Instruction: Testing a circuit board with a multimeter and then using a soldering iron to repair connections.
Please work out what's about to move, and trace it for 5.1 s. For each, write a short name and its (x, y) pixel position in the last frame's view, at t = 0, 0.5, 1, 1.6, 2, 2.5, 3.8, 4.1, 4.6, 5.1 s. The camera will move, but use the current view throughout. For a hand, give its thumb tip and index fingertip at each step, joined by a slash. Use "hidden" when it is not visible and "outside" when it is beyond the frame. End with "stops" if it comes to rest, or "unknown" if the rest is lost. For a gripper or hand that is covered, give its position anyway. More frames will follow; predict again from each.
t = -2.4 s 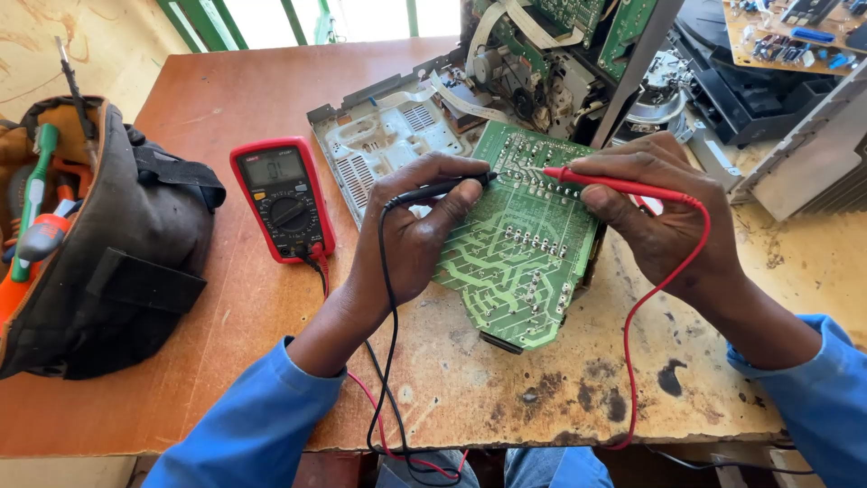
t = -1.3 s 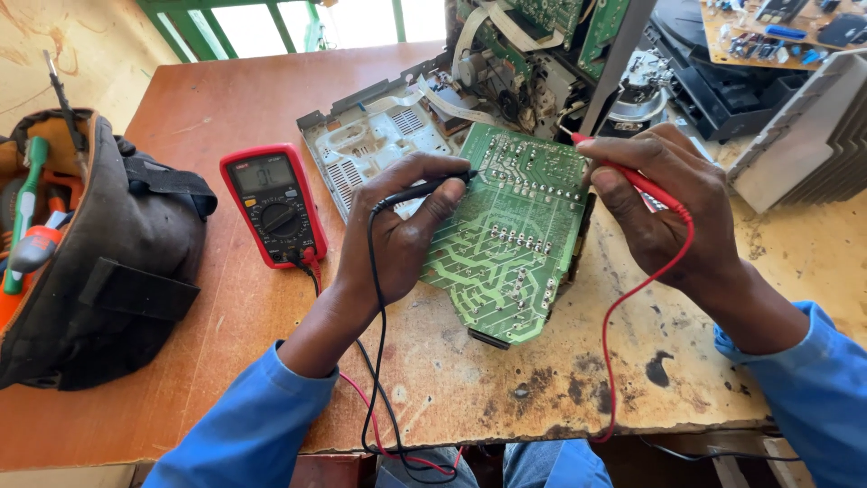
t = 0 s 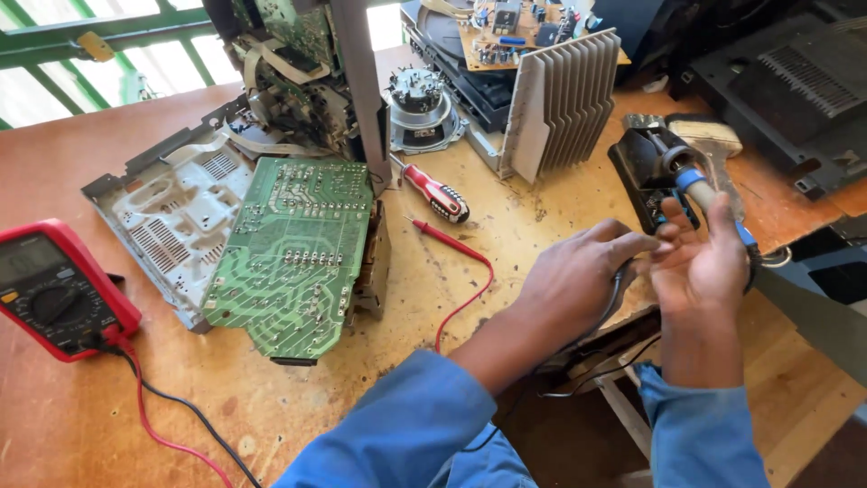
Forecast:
black multimeter probe: (625, 275) (612, 270) (575, 293) (165, 211) (180, 223) stops
blue-handled soldering iron: (698, 190) (734, 147) (614, 155) (476, 164) (482, 170) (492, 175) stops
green circuit board: (294, 252) (294, 252) (294, 252) (315, 258) stops
left hand: (636, 267)/(656, 244) (632, 249)/(643, 235) (589, 268)/(596, 251) (200, 192)/(213, 175) (212, 203)/(231, 184) stops
right hand: (726, 198)/(688, 196) (726, 129)/(714, 145) unknown

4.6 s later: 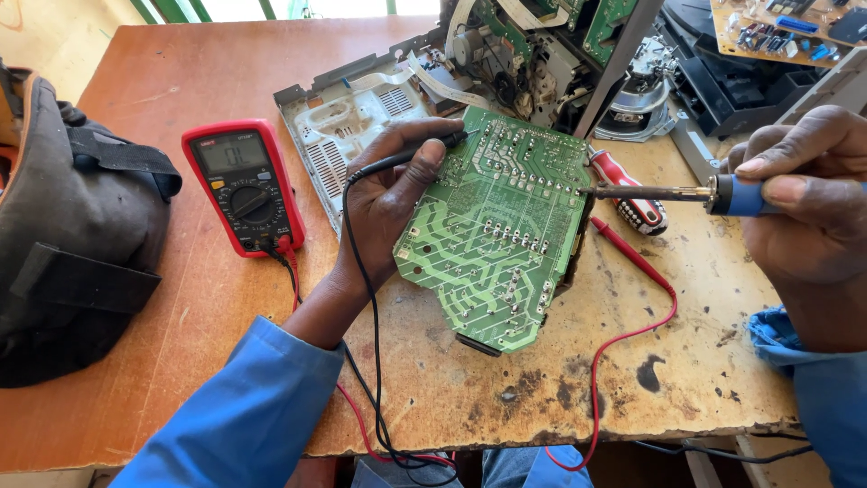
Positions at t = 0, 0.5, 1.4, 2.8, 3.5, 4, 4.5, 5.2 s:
right hand: (776, 189)/(761, 170) (776, 190)/(762, 172) (777, 191)/(765, 171) (778, 185)/(753, 164) (775, 186)/(749, 166) (775, 188)/(748, 170) (771, 187)/(749, 172) (779, 183)/(751, 154)

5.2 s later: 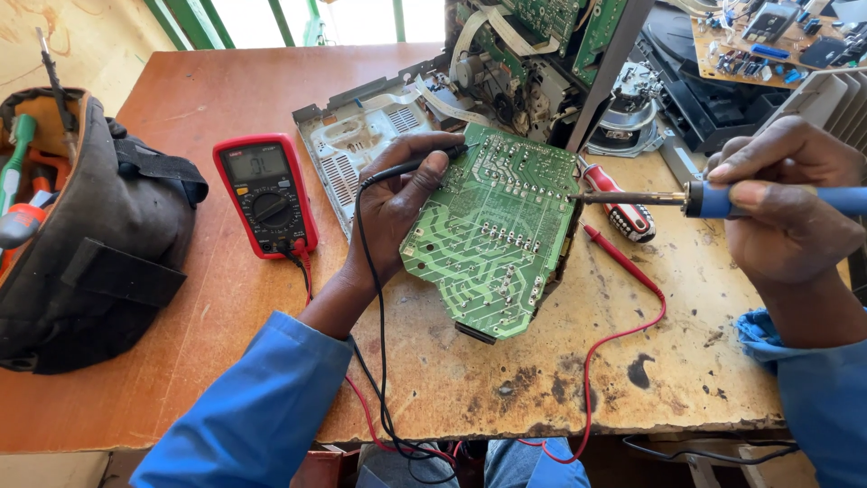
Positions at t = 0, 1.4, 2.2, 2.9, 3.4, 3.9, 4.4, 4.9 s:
right hand: (751, 196)/(727, 170) (737, 182)/(720, 166) (738, 185)/(721, 167) stops

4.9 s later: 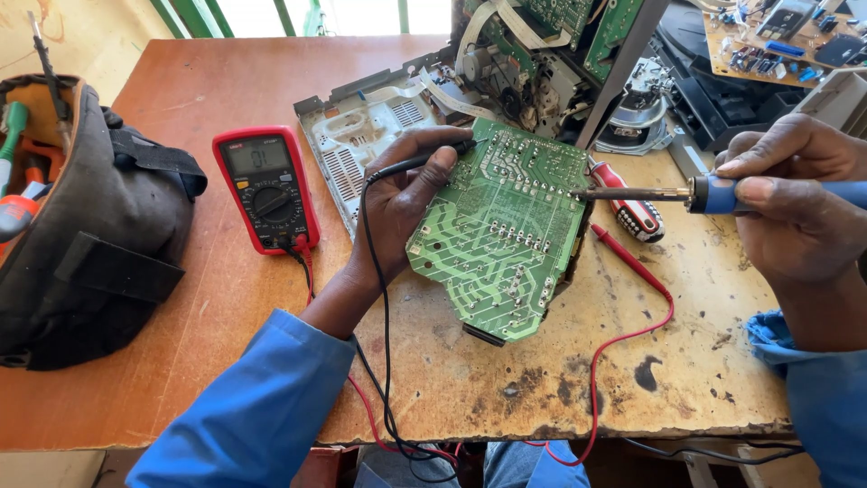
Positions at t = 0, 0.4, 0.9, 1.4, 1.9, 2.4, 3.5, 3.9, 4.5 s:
blue-handled soldering iron: (715, 194) (714, 194) (735, 180) (708, 190) (703, 174) (702, 160) (703, 173) stops
right hand: (752, 189)/(736, 172) (748, 188)/(731, 171) (773, 177)/(753, 157) (745, 188)/(724, 162) (735, 160)/(712, 151) (731, 142)/(711, 137) (734, 162)/(712, 149) stops

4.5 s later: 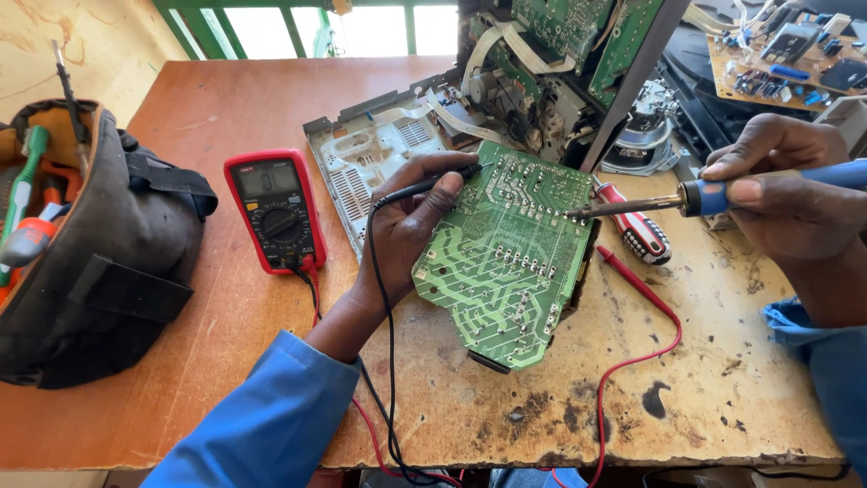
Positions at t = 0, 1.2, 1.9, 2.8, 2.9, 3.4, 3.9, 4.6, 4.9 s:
left hand: (458, 177)/(473, 163) (457, 178)/(472, 163) (456, 177)/(472, 165) (457, 177)/(472, 165) (457, 177)/(472, 164) (457, 177)/(472, 164) (462, 179)/(486, 174) (475, 183)/(493, 177) (473, 181)/(489, 175)
right hand: (740, 189)/(717, 168) (729, 177)/(703, 170) (735, 171)/(709, 157) (734, 175)/(710, 152) (734, 177)/(715, 157) (735, 184)/(715, 161) (735, 182)/(712, 160) (731, 175)/(713, 152) (733, 182)/(715, 159)

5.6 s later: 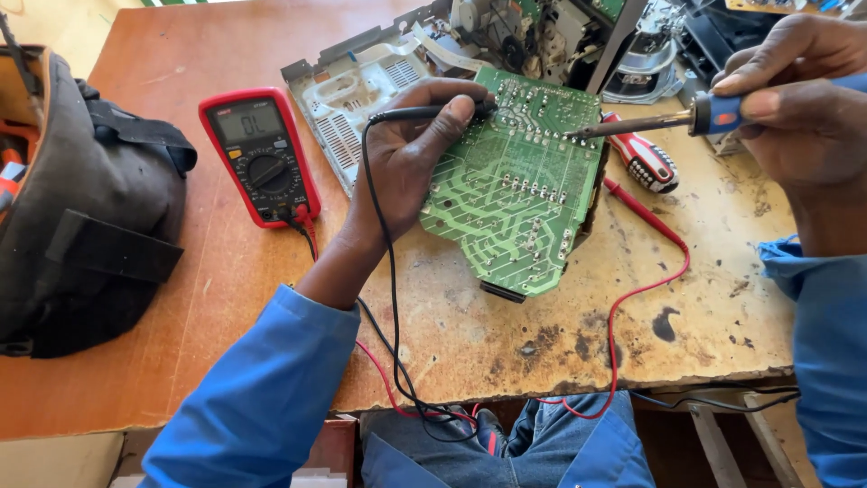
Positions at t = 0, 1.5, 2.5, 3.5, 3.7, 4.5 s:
blue-handled soldering iron: (719, 114) (716, 122) (714, 126) (720, 87) (721, 93) (709, 107)
right hand: (751, 101)/(736, 88) (749, 107)/(728, 92) (751, 108)/(728, 91) (772, 57)/(738, 65) (769, 62)/(749, 67) (757, 84)/(743, 72)

